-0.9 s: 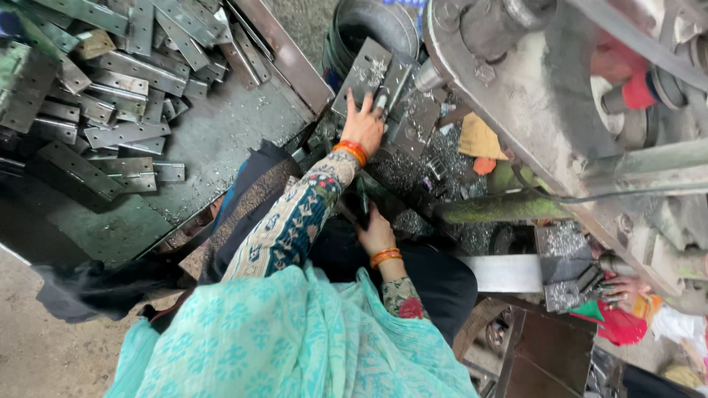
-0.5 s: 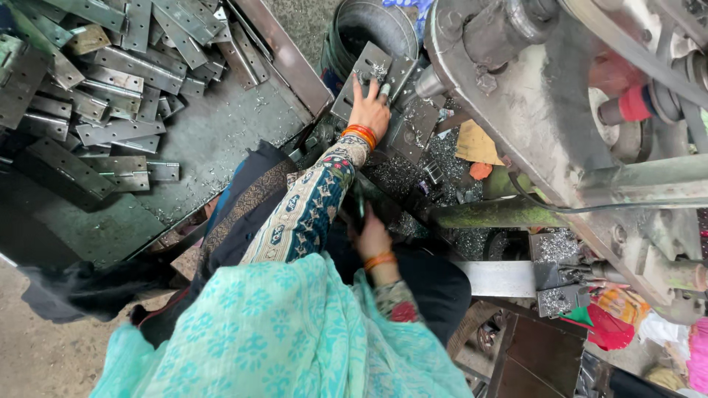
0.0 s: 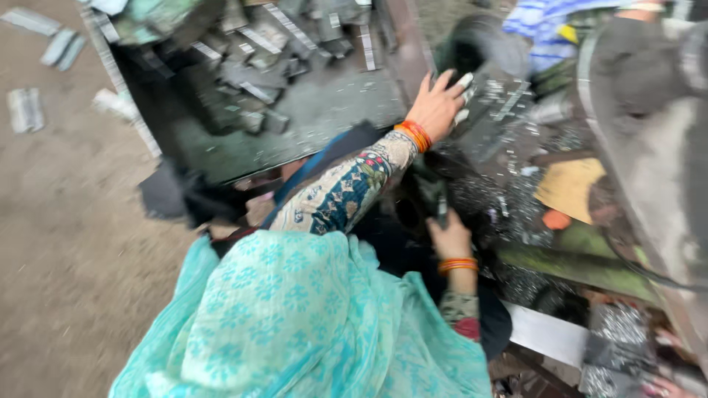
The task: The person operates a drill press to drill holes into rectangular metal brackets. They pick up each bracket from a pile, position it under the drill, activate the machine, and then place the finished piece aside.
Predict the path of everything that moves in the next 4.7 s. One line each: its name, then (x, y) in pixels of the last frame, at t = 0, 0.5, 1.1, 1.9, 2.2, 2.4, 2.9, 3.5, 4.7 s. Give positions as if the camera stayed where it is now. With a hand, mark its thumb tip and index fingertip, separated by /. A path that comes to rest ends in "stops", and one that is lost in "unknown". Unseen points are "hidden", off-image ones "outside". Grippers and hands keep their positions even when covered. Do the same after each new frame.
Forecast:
long dark steel hinge bracket: hidden hidden (253, 108) (326, 94) (432, 76) (503, 109) (503, 106) (514, 102) (507, 102)
open steel hinge bracket: (250, 119) (250, 119) (271, 117) (331, 105) (308, 119) stops
dark drill press feed lever: (440, 205) (440, 197) (437, 193) (436, 198) (436, 199) (443, 201) (442, 201) (432, 205) (419, 210)
left hand: (454, 115)/(458, 98) (228, 107)/(206, 80) (285, 131)/(264, 119) (328, 103)/(317, 84) (421, 80)/(415, 53) (453, 158)/(458, 140) (445, 156)/(460, 154) (461, 145)/(461, 139) (474, 142)/(473, 135)
right hand: (427, 220)/(443, 210) (435, 214)/(449, 204) (431, 212)/(444, 207) (429, 213)/(444, 199) (427, 214)/(443, 199) (430, 212)/(450, 199) (428, 216)/(448, 203) (419, 226)/(444, 206) (405, 229)/(426, 213)

